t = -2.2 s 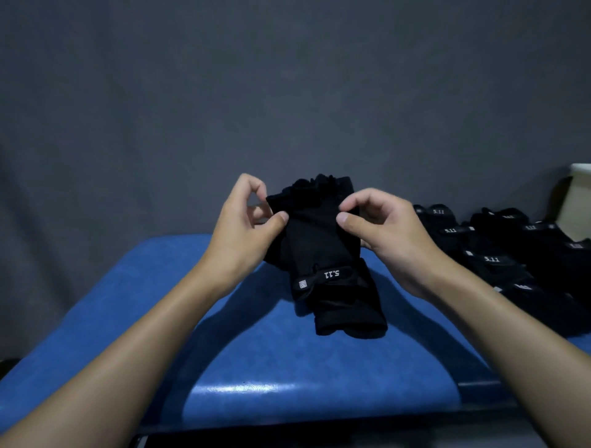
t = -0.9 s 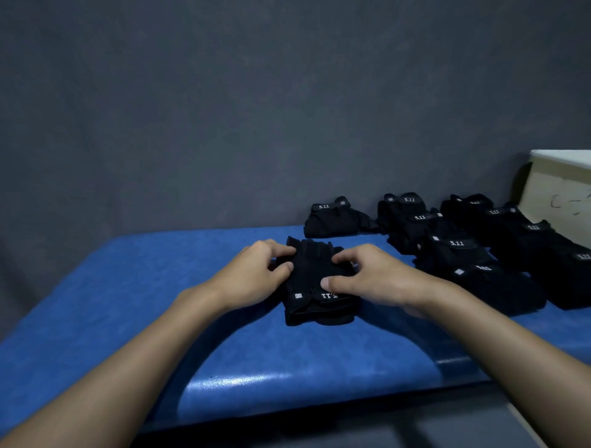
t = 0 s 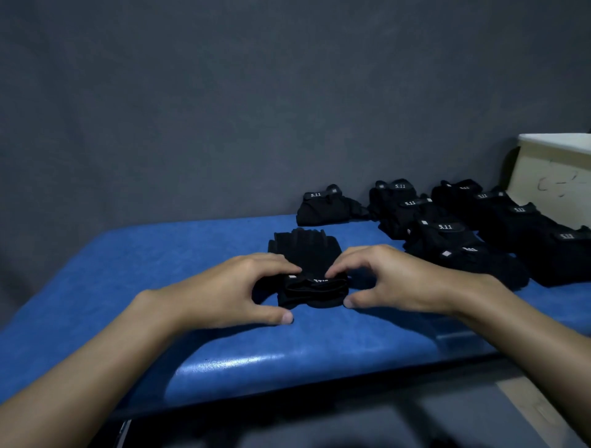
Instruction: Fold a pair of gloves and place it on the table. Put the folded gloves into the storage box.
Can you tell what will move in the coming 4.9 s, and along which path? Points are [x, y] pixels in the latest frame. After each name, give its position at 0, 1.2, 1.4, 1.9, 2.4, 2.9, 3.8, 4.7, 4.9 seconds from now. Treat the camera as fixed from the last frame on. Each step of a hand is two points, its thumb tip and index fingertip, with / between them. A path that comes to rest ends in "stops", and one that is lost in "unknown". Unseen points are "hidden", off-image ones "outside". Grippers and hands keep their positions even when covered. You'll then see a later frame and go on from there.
pair of black 5.11 gloves: [307, 268] [303, 251] [312, 246] [331, 229] [366, 222] stops
pair of black 5.11 gloves: [559, 256] [559, 256] [559, 256] [559, 256] [559, 256] [559, 256] [588, 279] outside outside
left hand: [293, 314]/[305, 265] [291, 265]/[289, 240] [306, 259]/[299, 235] [329, 236]/[320, 216] [384, 206]/[375, 201] [589, 228]/[575, 232] outside/[578, 248] outside outside
right hand: [341, 301]/[321, 277] [321, 231]/[333, 222] [322, 240]/[337, 222] [347, 230]/[343, 226] [408, 214]/[394, 205] [573, 229]/[564, 214] outside/[574, 261] outside outside

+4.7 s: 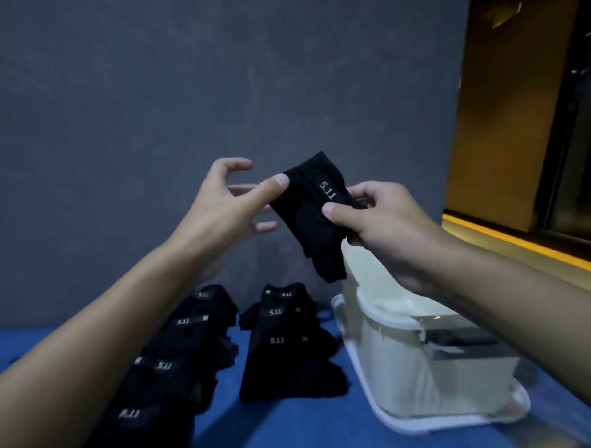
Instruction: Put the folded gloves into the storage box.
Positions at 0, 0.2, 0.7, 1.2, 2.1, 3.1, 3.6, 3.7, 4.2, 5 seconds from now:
pair of black 5.11 gloves: [317, 212] [344, 215] [386, 236] [377, 295] [374, 300] hidden hidden hidden hidden hidden
pair of black 5.11 gloves: [140, 425] [140, 425] [140, 425] [140, 425] [140, 425] [140, 425] [150, 436] [150, 439] outside [339, 245]
left hand: [286, 176]/[261, 164] [332, 182]/[309, 168] [368, 209]/[353, 197] [360, 256]/[350, 247] [361, 256]/[351, 248] [156, 351]/[166, 341] [112, 430]/[105, 427] [116, 435]/[103, 433] outside/[141, 396] [335, 224]/[341, 182]
right hand: [321, 205]/[327, 200] [347, 211]/[352, 205] [389, 221]/[389, 208] [383, 281]/[370, 261] [368, 320]/[361, 294] [185, 368]/[186, 356] [140, 437]/[165, 404] [142, 445]/[166, 409] outside/[180, 406] [344, 237]/[340, 208]

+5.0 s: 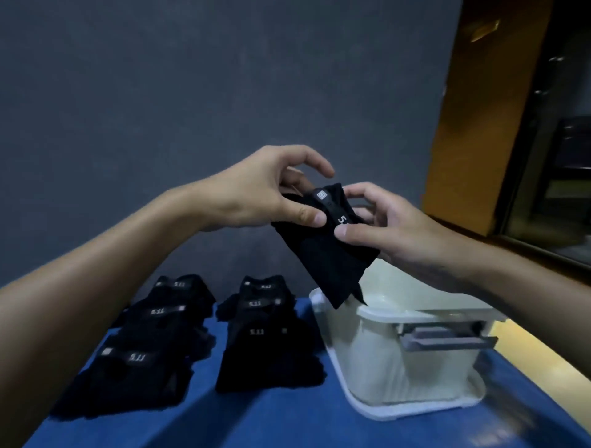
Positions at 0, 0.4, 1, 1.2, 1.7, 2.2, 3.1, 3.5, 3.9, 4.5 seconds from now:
pair of black 5.11 gloves: [326, 240] [385, 245] [378, 293] [380, 300] [384, 302] [390, 306] hidden hidden hidden hidden
pair of black 5.11 gloves: [129, 381] [129, 381] [129, 381] [129, 381] [129, 381] [129, 381] [129, 381] [125, 384] [128, 402] [175, 305]
left hand: [325, 219]/[332, 177] [332, 237]/[334, 225] [341, 262]/[334, 254] [339, 261]/[333, 252] [340, 261]/[333, 251] [343, 258]/[335, 251] [107, 354]/[107, 334] [117, 358]/[104, 358] [130, 378]/[119, 368] [171, 299]/[178, 263]
right hand: [333, 233]/[329, 203] [388, 234]/[393, 204] [379, 281]/[381, 262] [377, 291]/[383, 273] [370, 299]/[376, 269] [364, 280]/[373, 250] [147, 347]/[163, 323] [139, 367]/[160, 365] [138, 394]/[161, 375] [170, 317]/[175, 275]

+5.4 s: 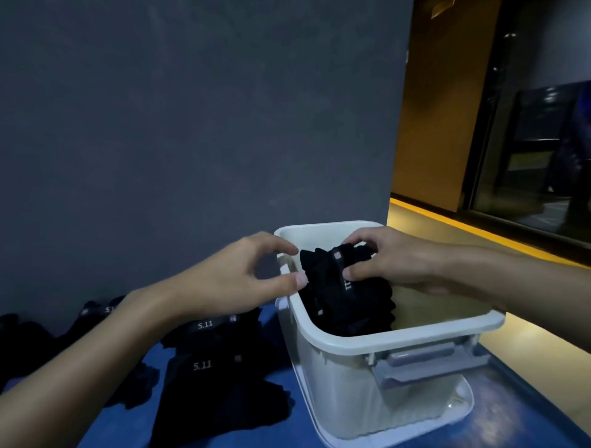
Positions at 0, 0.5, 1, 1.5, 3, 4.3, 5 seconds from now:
pair of black 5.11 gloves: [344, 288] [348, 324] [352, 327] [352, 327] [361, 331] hidden hidden
pair of black 5.11 gloves: [214, 397] [214, 397] [214, 397] [214, 397] [214, 397] [214, 397] [206, 410]
left hand: [304, 279]/[300, 248] [302, 280]/[302, 251] [301, 278]/[305, 252] [301, 278]/[304, 253] [303, 281]/[307, 258] [174, 371]/[174, 355] [185, 393]/[166, 371]
right hand: [339, 277]/[336, 255] [329, 330]/[324, 312] [336, 318]/[334, 314] [344, 328]/[319, 300] [352, 318]/[343, 296] [181, 332]/[173, 328] [216, 393]/[205, 380]

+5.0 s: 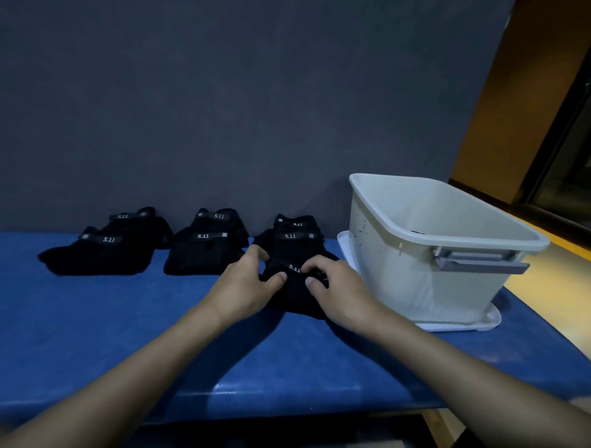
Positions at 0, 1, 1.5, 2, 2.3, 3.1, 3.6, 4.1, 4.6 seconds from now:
pair of black 5.11 gloves: [295, 286] [300, 189] [446, 138] [451, 213] [445, 238] [441, 252] [437, 252] [464, 231] [464, 231]
left hand: [287, 269]/[270, 256] [283, 150]/[302, 101] [445, 104]/[458, 85] [451, 191]/[457, 184] [451, 223]/[456, 217] [444, 245]/[457, 236] [442, 247]/[453, 241] [434, 194]/[441, 192] [258, 218]/[264, 221]
right hand: [305, 276]/[297, 267] [302, 195]/[303, 161] [447, 149]/[456, 118] [510, 222]/[492, 187] [522, 233]/[492, 189] [521, 236]/[493, 192] [521, 237]/[493, 193] [494, 220]/[485, 180] [294, 210]/[291, 180]

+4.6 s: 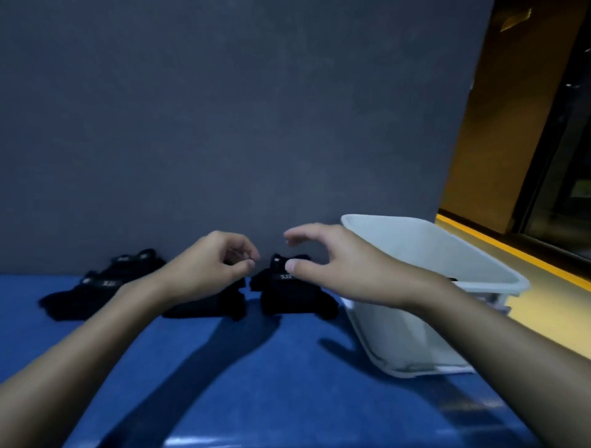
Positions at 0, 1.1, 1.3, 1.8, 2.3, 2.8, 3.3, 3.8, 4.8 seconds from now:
pair of black 5.11 gloves: [211, 304] [206, 308] [208, 314] [207, 331] [227, 298] [328, 211] [400, 207] [389, 230] [370, 261]
left hand: [252, 263]/[257, 266] [193, 293]/[184, 282] [198, 295]/[186, 288] [207, 315]/[203, 308] [229, 278]/[245, 261] [341, 184]/[336, 154] [396, 181]/[384, 164] [361, 226]/[362, 218] [362, 233]/[358, 226]
right hand: [285, 258]/[282, 229] [202, 306]/[215, 292] [208, 310]/[224, 293] [216, 324]/[230, 294] [231, 296]/[230, 258] [333, 206]/[331, 194] [415, 196]/[414, 173] [392, 220]/[390, 209] [377, 266]/[369, 252]

